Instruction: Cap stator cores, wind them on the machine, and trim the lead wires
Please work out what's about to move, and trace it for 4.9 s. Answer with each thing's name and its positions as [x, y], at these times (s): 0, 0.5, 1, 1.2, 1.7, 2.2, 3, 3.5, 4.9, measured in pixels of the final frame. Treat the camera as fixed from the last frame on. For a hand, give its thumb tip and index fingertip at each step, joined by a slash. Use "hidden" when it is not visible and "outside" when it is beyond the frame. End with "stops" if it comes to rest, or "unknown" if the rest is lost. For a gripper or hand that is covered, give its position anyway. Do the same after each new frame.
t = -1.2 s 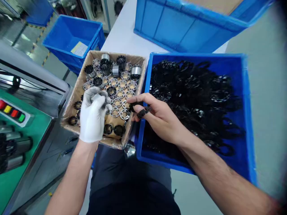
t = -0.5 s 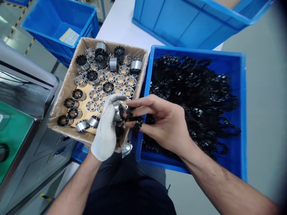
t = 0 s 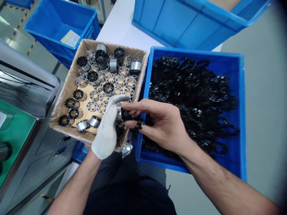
steel stator core: [119, 115] [121, 115] [111, 120] [110, 117] [119, 112] [123, 115] [86, 109] [89, 100] hidden
black plastic end cap: [139, 125] [138, 124] [159, 106] [142, 112] [135, 114] [130, 115] [85, 106] [90, 97] hidden
left hand: [114, 103]/[128, 98] [119, 104]/[133, 101] [105, 96]/[119, 107] [107, 94]/[112, 106] [106, 100]/[122, 101] [116, 101]/[131, 100] [98, 106]/[94, 102] [85, 104]/[87, 98] outside
right hand: [124, 125]/[119, 108] [122, 133]/[130, 117] [139, 98]/[134, 100] [129, 112]/[139, 102] [131, 114]/[131, 106] [131, 111]/[128, 110] [152, 96]/[152, 90] [151, 108]/[151, 101] [150, 102]/[151, 96]

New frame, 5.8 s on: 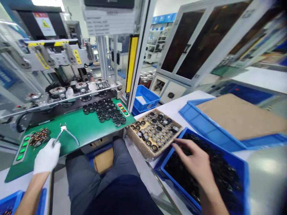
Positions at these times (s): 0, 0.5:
blue-handled wire cutters: [64, 131] [101, 157]
left hand: [61, 141]/[58, 148] [111, 175]/[112, 160]
right hand: [173, 143]/[172, 140] [90, 174]/[94, 143]

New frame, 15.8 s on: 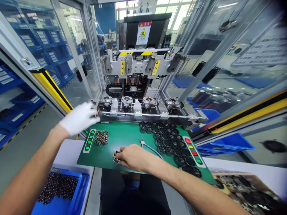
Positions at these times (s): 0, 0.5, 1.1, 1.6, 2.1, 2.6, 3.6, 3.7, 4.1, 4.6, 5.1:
copper-wound stator: [96, 112] [94, 151] hidden hidden hidden hidden hidden hidden hidden hidden hidden
copper-wound stator: [117, 156] [103, 149] hidden hidden hidden hidden hidden hidden hidden hidden hidden
copper-wound stator: [149, 100] [149, 100] [149, 100] [150, 97] [151, 97] [152, 98] [94, 157] [93, 158] hidden hidden hidden
copper-wound stator: [172, 100] [172, 100] [172, 100] [170, 99] [181, 86] [188, 147] [103, 156] [103, 154] hidden hidden hidden
black-capped stator core: hidden hidden hidden hidden hidden hidden hidden hidden hidden [163, 150] [144, 153]
black-capped stator core: hidden hidden hidden hidden hidden hidden hidden hidden hidden [174, 151] [191, 160]
left hand: [98, 119]/[97, 120] [94, 152]/[96, 149] [147, 101]/[146, 94] [153, 103]/[144, 97] [153, 102]/[145, 98] [154, 101]/[146, 95] [94, 159]/[94, 159] [95, 159]/[95, 157] [117, 155]/[116, 147] [163, 151]/[162, 151] [149, 160]/[140, 145]
right hand: [119, 162]/[120, 162] [111, 158]/[109, 150] [176, 102]/[176, 97] [169, 106]/[173, 105] [176, 97]/[184, 94] [198, 161]/[196, 160] [103, 163]/[103, 160] [106, 162]/[102, 157] [160, 166]/[158, 162] [172, 152]/[172, 153] [194, 165]/[186, 153]

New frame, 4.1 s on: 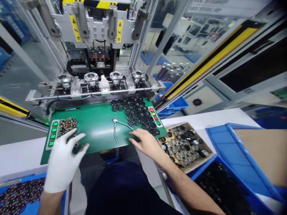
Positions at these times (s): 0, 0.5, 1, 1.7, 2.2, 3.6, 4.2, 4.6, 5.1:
black-capped stator core: hidden [132, 124] [113, 132] [105, 141] [100, 142] [115, 63] [115, 66] [115, 67] [120, 74]
black-capped stator core: hidden [141, 122] [150, 126] [128, 137] [131, 137] [147, 63] [140, 67] [139, 66] [139, 71]
left hand: [85, 143]/[84, 135] [133, 125]/[132, 125] [117, 137]/[109, 125] [106, 143]/[104, 137] [104, 143]/[97, 136] [117, 70]/[116, 60] [115, 73]/[115, 66] [116, 73]/[116, 66] [119, 80]/[118, 69]
right hand: [130, 138]/[129, 135] [139, 124]/[139, 124] [151, 130]/[147, 121] [126, 141]/[125, 135] [128, 139]/[130, 134] [146, 68]/[145, 61] [141, 72]/[137, 67] [140, 73]/[136, 67] [139, 75]/[135, 70]

